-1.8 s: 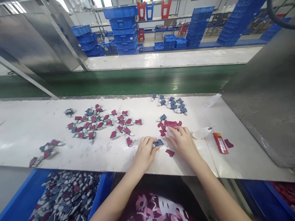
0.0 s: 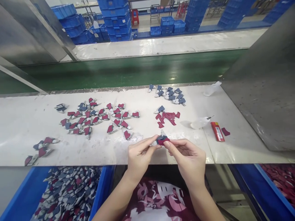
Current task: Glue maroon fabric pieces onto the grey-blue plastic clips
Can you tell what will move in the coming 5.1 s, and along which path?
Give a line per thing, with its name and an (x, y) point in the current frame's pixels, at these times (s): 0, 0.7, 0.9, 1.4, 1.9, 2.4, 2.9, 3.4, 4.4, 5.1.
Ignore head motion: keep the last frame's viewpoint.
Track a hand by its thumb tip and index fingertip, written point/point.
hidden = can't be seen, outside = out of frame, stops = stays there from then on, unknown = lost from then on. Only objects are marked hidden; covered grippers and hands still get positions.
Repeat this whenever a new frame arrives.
grey-blue plastic clip: (160, 139) (162, 138) (164, 141) (165, 142) (162, 141) (164, 141) (162, 144) (162, 147) (145, 136) hidden
maroon fabric piece: (164, 141) (166, 141) (166, 142) (166, 143) (165, 145) (170, 143) (164, 141) (159, 140) (149, 139) hidden
left hand: (157, 144)/(158, 136) (161, 144)/(159, 134) (162, 147)/(157, 128) (163, 148)/(160, 128) (162, 145)/(158, 131) (164, 146)/(164, 136) (163, 146)/(163, 145) (163, 145)/(163, 148) (148, 136)/(146, 130) (137, 97)/(139, 94)
right hand: (166, 143)/(168, 142) (169, 144)/(168, 144) (173, 143)/(173, 135) (170, 143)/(165, 139) (168, 141)/(162, 135) (166, 142)/(165, 138) (162, 150)/(170, 134) (163, 147)/(158, 143) (174, 141)/(175, 135) (186, 131)/(189, 125)

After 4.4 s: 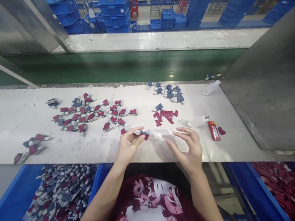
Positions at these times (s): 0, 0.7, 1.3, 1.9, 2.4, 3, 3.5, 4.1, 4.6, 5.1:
pile of maroon-covered clips: (90, 115) (90, 115) (90, 115) (90, 115) (80, 118) (72, 125) (67, 130) (65, 134) (62, 135) (49, 144)
left hand: (145, 134)/(143, 128) (135, 94)/(137, 91) (134, 115)/(138, 112) (137, 115)/(139, 113) (129, 110)/(128, 103) (108, 117)/(104, 109) (105, 122)/(102, 114) (64, 135)/(69, 126) (57, 138)/(66, 126) (82, 105)/(84, 99)
right hand: (171, 140)/(173, 134) (183, 130)/(187, 123) (183, 130)/(186, 123) (184, 130)/(187, 124) (182, 132)/(186, 124) (126, 149)/(127, 123) (103, 140)/(97, 114) (94, 136)/(93, 110) (80, 150)/(79, 127) (45, 193)/(43, 163)

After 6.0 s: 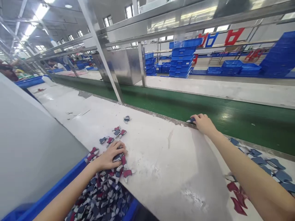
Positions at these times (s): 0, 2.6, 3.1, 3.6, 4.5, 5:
grey-blue plastic clip: hidden (236, 174) (223, 201) (221, 204) (216, 201) (218, 201)
left hand: (119, 161)/(126, 156) (239, 182)/(239, 174) (218, 191)/(215, 184) (224, 213)/(221, 205) (215, 205)/(217, 203) (216, 205)/(216, 202)
right hand: (194, 121)/(191, 118) outside unknown

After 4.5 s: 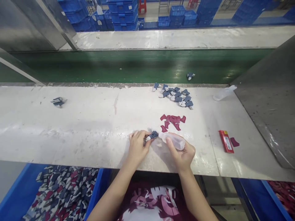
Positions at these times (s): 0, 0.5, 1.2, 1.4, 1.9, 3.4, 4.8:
grey-blue plastic clip: (153, 135) (153, 135) (153, 135) (153, 135) (153, 135) (152, 141) (166, 144)
translucent glue bottle: (173, 141) (176, 141) (174, 144) (171, 144) (174, 140) (214, 138) (214, 138)
left hand: (151, 138)/(151, 137) (151, 138)/(151, 136) (151, 139)/(152, 136) (151, 139)/(152, 136) (151, 139)/(151, 136) (152, 95)/(153, 90) (166, 156)/(165, 145)
right hand: (167, 139)/(169, 135) (171, 139)/(172, 136) (168, 142)/(168, 139) (165, 142)/(166, 139) (169, 140)/(170, 136) (176, 125)/(176, 121) (175, 151)/(175, 150)

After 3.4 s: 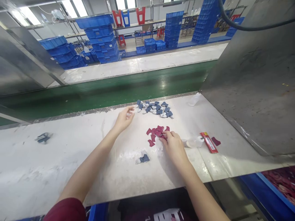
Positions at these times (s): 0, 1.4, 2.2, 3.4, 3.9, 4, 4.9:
grey-blue plastic clip: (143, 159) (152, 162) (150, 166) (154, 164) (152, 161) stops
maroon fabric piece: hidden (154, 168) (152, 169) (157, 170) (156, 163) (156, 162) (152, 165)
left hand: (135, 114)/(136, 109) (151, 174)/(148, 162) (153, 177)/(149, 163) (154, 175)/(153, 165) (153, 167)/(150, 159) (153, 166)/(150, 159) (151, 167)/(150, 162)
right hand: (163, 138)/(162, 134) (156, 166)/(157, 165) (157, 170)/(156, 169) (158, 164)/(153, 160) (159, 162)/(152, 154) (161, 160)/(151, 153) (154, 162)/(150, 157)

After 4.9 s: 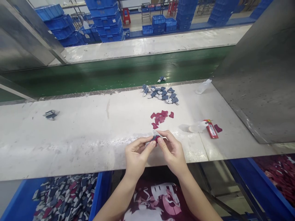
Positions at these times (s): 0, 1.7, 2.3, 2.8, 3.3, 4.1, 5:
grey-blue plastic clip: (156, 137) (117, 130) stops
maroon fabric piece: (156, 141) (118, 129) stops
translucent glue bottle: (197, 127) (197, 127) (197, 127) (197, 127) (197, 127) (197, 127) (169, 143)
grey-blue plastic clip: (162, 79) (162, 79) (131, 80) (144, 106) (141, 135) (145, 138) (149, 136)
handful of maroon fabric pieces: hidden hidden hidden (195, 147) (156, 123) stops
left hand: (156, 142)/(154, 138) (121, 99)/(122, 100) (134, 80)/(131, 78) (140, 113)/(143, 107) (139, 132)/(140, 131) (143, 136)/(144, 137) (148, 141)/(146, 137)

